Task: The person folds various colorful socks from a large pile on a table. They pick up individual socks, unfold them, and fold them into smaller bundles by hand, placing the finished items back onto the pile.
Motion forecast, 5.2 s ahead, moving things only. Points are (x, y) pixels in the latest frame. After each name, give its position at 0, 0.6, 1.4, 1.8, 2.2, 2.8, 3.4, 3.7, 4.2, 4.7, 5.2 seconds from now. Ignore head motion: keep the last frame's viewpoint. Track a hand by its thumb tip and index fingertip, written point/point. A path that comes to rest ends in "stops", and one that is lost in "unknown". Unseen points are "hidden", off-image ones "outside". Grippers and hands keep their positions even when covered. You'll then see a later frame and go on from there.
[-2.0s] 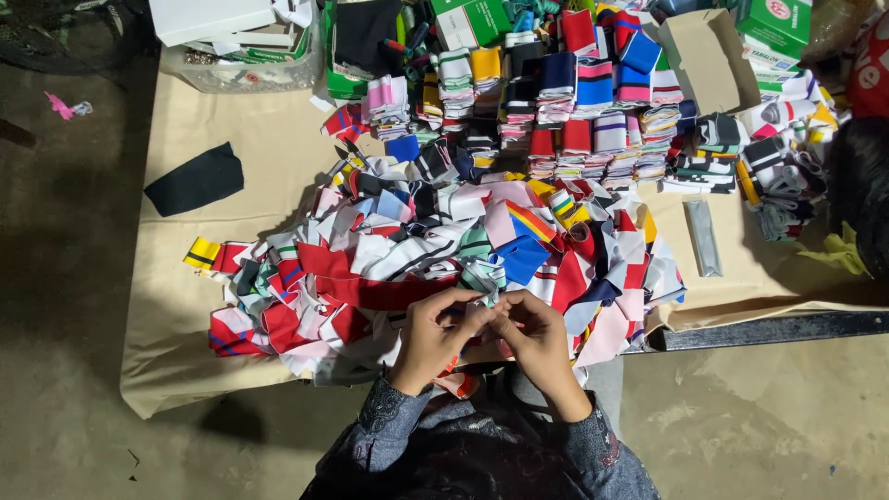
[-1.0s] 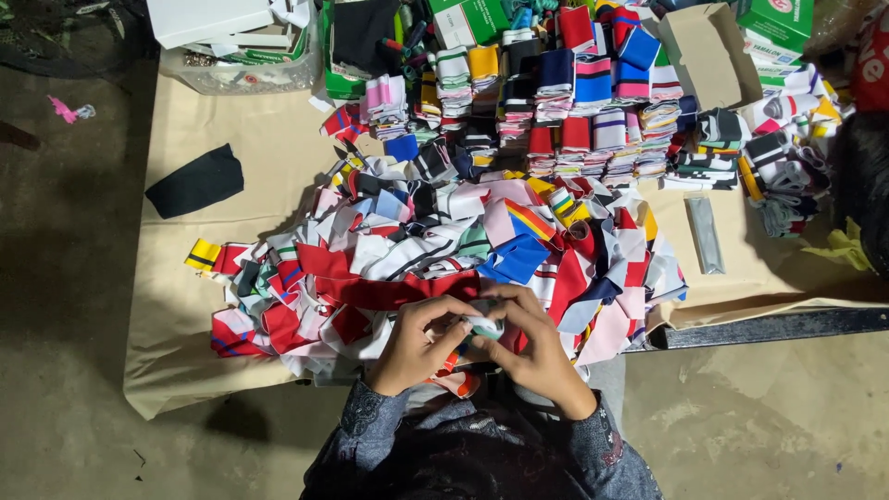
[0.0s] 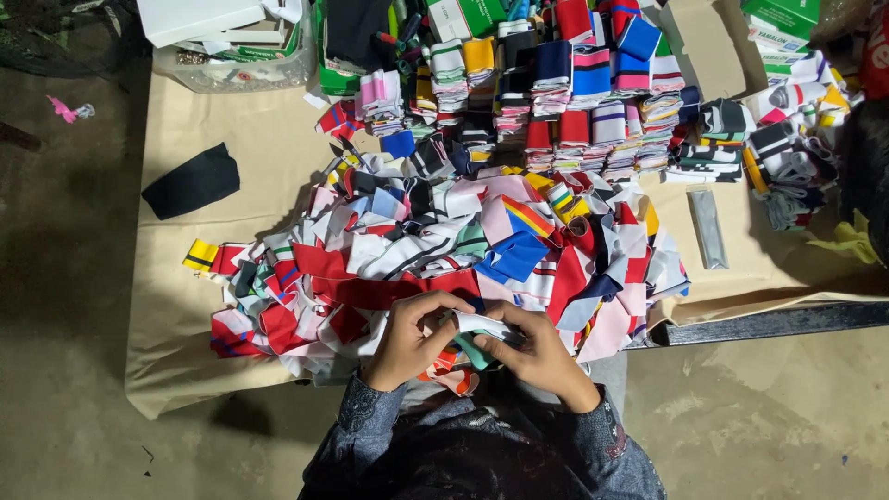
mint green and white sock with black stripes: (481, 335) (477, 323) (465, 332) (462, 324) (469, 323) (482, 312) stops
left hand: (458, 321)/(474, 313) (438, 305)/(453, 298) (416, 306)/(428, 295) (408, 314)/(416, 301) (417, 312)/(425, 301) (436, 306)/(442, 296) (441, 309)/(437, 302) (442, 309)/(440, 305) (440, 307)/(444, 303) stops
right hand: (471, 341)/(476, 331) (484, 336)/(485, 330) (481, 345)/(479, 331) (501, 321)/(496, 319) (512, 323)/(506, 321) (516, 312)/(512, 315) (505, 314)/(503, 315) (502, 316)/(500, 317) stops

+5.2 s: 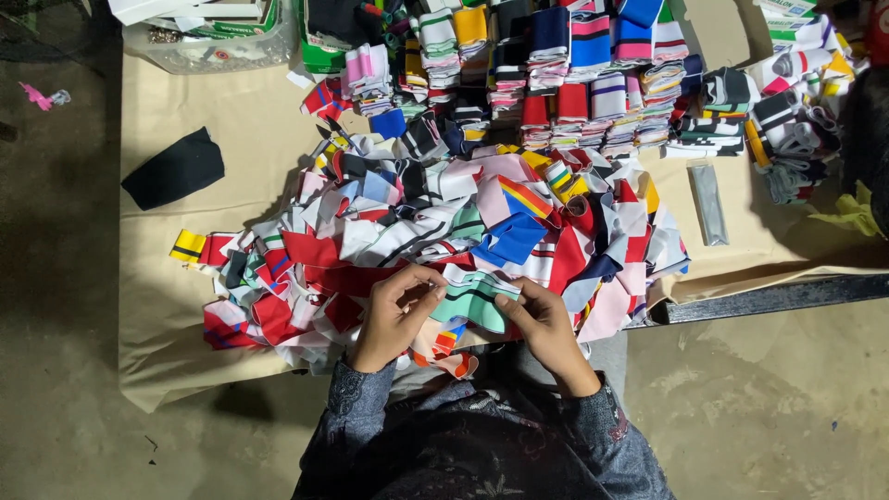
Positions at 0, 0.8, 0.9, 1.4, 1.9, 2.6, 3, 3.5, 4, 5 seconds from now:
mint green and white sock with black stripes: (474, 297) (475, 298) (475, 298) (477, 297) (476, 297) (492, 306) (489, 280) (473, 279) stops
left hand: (440, 292)/(445, 286) (441, 292)/(446, 287) (443, 292)/(447, 286) (447, 289)/(452, 286) (445, 291)/(451, 280) (474, 305)/(478, 290) (441, 270)/(452, 269) (438, 269)/(445, 263) (436, 269)/(444, 263) (431, 267)/(438, 259)
right hand: (498, 297)/(495, 302) (499, 301)/(494, 300) (500, 300)/(495, 300) (501, 298)/(497, 299) (495, 300)/(495, 301) (505, 301)/(504, 300) (525, 284)/(524, 280) (500, 274)/(497, 270) (514, 263)/(511, 260) (515, 265)/(512, 257)

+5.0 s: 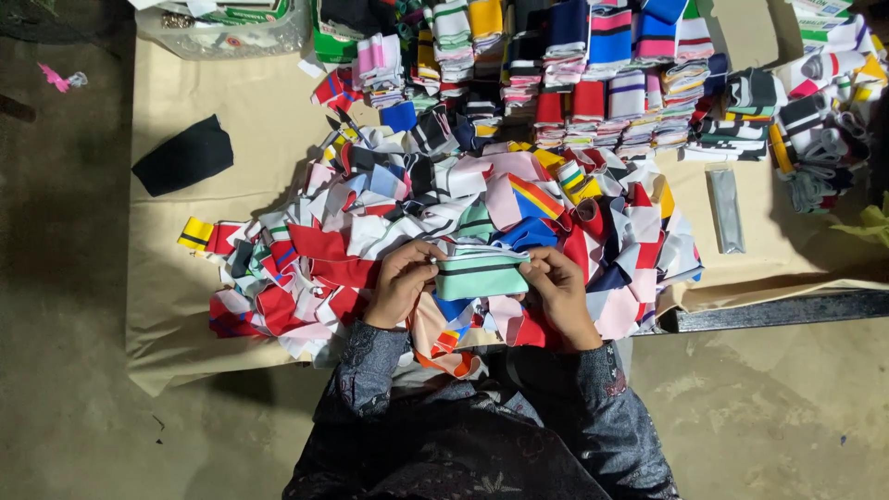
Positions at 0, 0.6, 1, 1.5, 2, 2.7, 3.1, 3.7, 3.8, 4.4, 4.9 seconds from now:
mint green and white sock with black stripes: (482, 272) (459, 270) (486, 255) (485, 268) (482, 315) (494, 299) (487, 330) (483, 315) (483, 309) (468, 287) (471, 298)
left hand: (437, 264)/(444, 255) (435, 262)/(442, 254) (445, 263)/(452, 255) (497, 290)/(489, 282) (479, 320)/(486, 316) (454, 301)/(465, 288) (470, 316)/(488, 316) (473, 311)/(483, 304) (486, 320)/(489, 299) (462, 293)/(466, 257) (459, 296)/(458, 284)
right hand: (523, 264)/(519, 257) (474, 270)/(466, 268) (531, 235)/(535, 234) (516, 272)/(498, 275) (495, 326)/(493, 302) (518, 301)/(523, 303) (500, 335)/(507, 330) (499, 309)/(504, 299) (496, 311)/(501, 300) (470, 303)/(474, 285) (466, 303)/(475, 265)

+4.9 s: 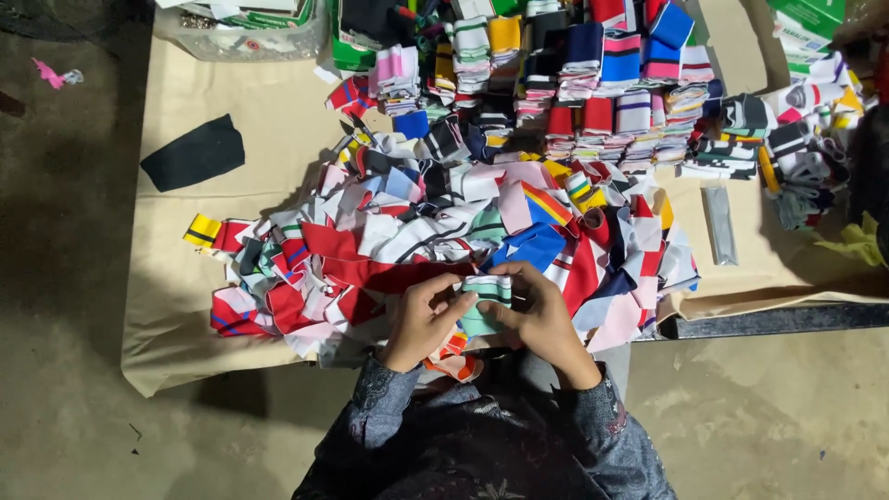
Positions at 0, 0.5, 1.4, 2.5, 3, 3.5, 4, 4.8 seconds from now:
mint green and white sock with black stripes: (485, 301) (481, 292) (498, 299) (487, 296) (489, 279) (491, 303) (512, 346) (456, 309)
left hand: (474, 299)/(471, 287) (478, 282)/(479, 276) (457, 297)/(461, 285) (409, 276)/(412, 267) (408, 275)/(410, 267) (499, 314)/(498, 319) (494, 345)/(509, 346) (417, 289)/(423, 278)
right hand: (481, 306)/(490, 269) (491, 298)/(501, 261) (515, 279)/(513, 264) (569, 318)/(554, 300) (560, 311)/(556, 308) (506, 320)/(498, 312) (514, 355)/(505, 307) (479, 330)/(469, 320)

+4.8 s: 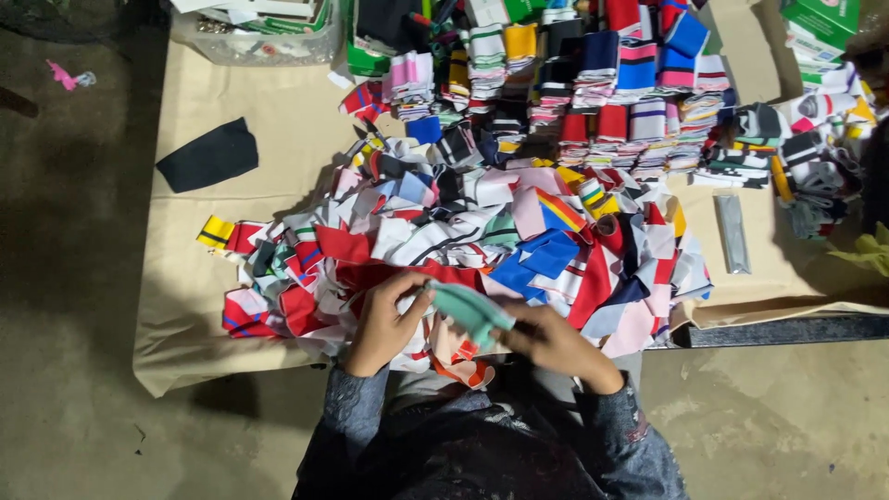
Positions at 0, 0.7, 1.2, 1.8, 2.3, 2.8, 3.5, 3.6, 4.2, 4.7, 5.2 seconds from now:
mint green and white sock with black stripes: (471, 311) (500, 244) (509, 267) (504, 281) (524, 284) (524, 284) (520, 289) (520, 289) (519, 295) (517, 299) (523, 293)
left hand: (432, 290)/(438, 279) (461, 245)/(457, 231) (511, 268)/(505, 262) (506, 286)/(502, 278) (504, 288)/(514, 280) (503, 280)/(511, 262) (502, 280)/(504, 269) (501, 281)/(502, 269) (506, 288)/(505, 276) (507, 288)/(503, 279) (511, 291)/(506, 285)
right hand: (494, 333)/(484, 322) (543, 229)/(545, 232) (519, 272)/(517, 267) (523, 288)/(525, 266) (526, 291)/(530, 279) stops

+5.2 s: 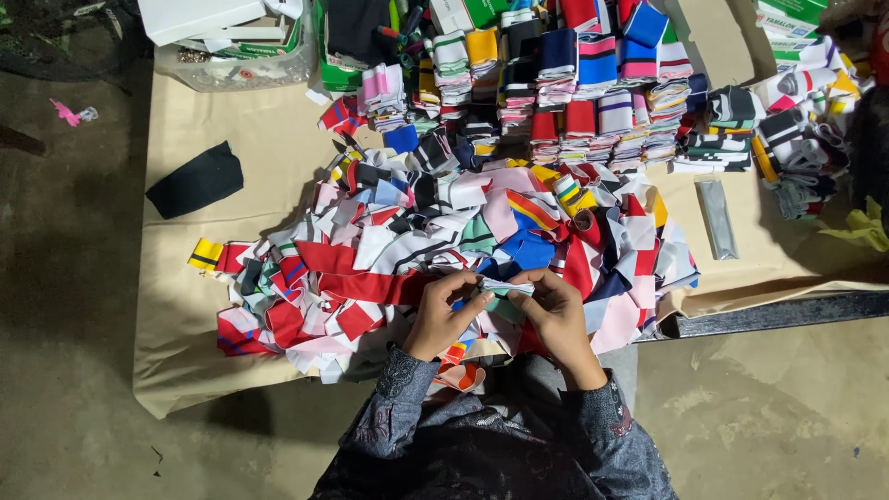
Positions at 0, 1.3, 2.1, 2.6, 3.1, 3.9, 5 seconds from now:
mint green and white sock with black stripes: (504, 296) (502, 297) (497, 300) (494, 306) (492, 306) (492, 301) (493, 310)
right hand: (510, 293)/(510, 281) (498, 302)/(503, 284) (491, 302)/(493, 303) (476, 304)/(479, 308) (479, 319)/(480, 311) (489, 301)/(485, 300) (505, 301)/(494, 291)

